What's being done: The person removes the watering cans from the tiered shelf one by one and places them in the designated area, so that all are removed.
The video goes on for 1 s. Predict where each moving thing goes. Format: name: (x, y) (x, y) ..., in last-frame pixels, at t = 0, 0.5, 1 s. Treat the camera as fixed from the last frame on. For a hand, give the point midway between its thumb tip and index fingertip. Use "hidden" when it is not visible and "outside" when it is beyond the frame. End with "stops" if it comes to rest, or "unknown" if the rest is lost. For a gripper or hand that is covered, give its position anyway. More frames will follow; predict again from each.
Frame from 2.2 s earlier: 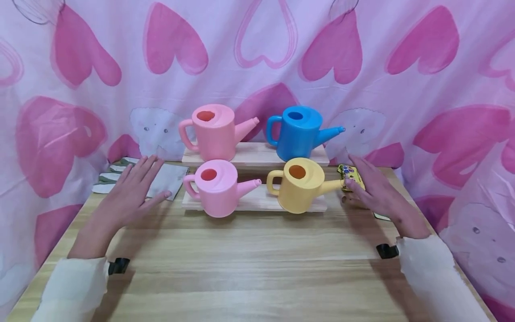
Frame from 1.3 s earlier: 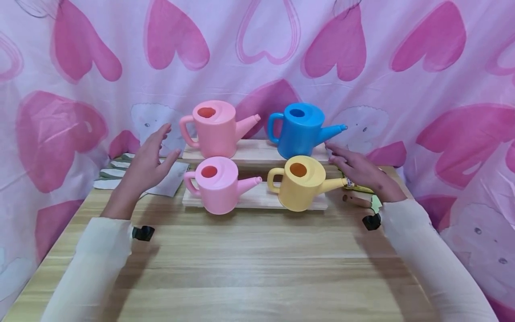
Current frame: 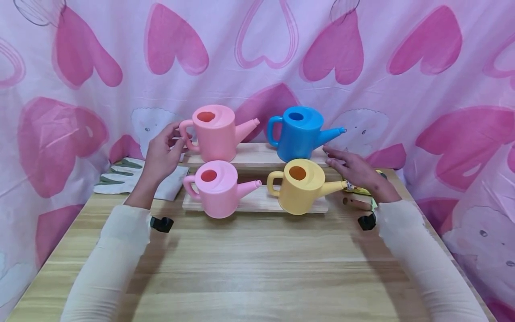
salmon pink watering can: (216, 135) (213, 126) (214, 121)
left hand: (187, 129) (182, 125) (179, 121)

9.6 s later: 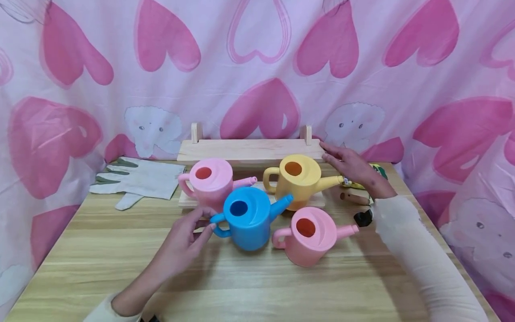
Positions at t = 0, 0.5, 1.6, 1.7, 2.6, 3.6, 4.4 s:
light pink watering can: (213, 186) (213, 186) (213, 186) (213, 186) (213, 186) (211, 187) (197, 188)
left hand: (218, 223) (221, 230) (227, 230) (228, 230) (184, 185) (183, 178) (166, 191)

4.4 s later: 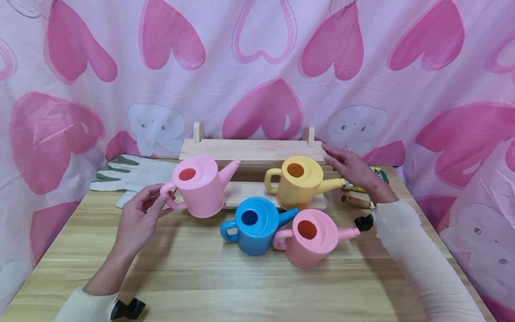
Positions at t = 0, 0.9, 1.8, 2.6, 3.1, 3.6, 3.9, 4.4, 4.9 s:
light pink watering can: (200, 188) (189, 217) (198, 221) (199, 221) (199, 228) stops
left hand: (167, 190) (154, 227) (167, 231) (170, 227) (201, 200) (260, 177) (274, 170) (278, 173) (279, 173)

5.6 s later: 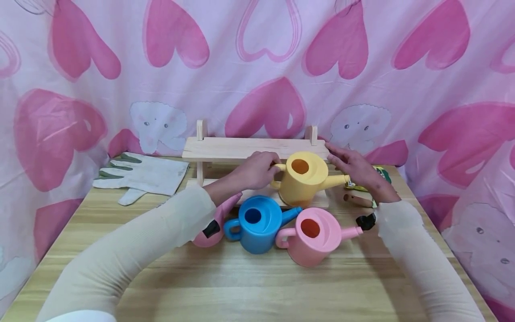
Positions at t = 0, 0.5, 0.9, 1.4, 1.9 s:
yellow watering can: (303, 178) (304, 157) (279, 154) (221, 156) (174, 160)
left hand: (282, 170) (277, 148) (251, 144) (188, 146) (136, 156)

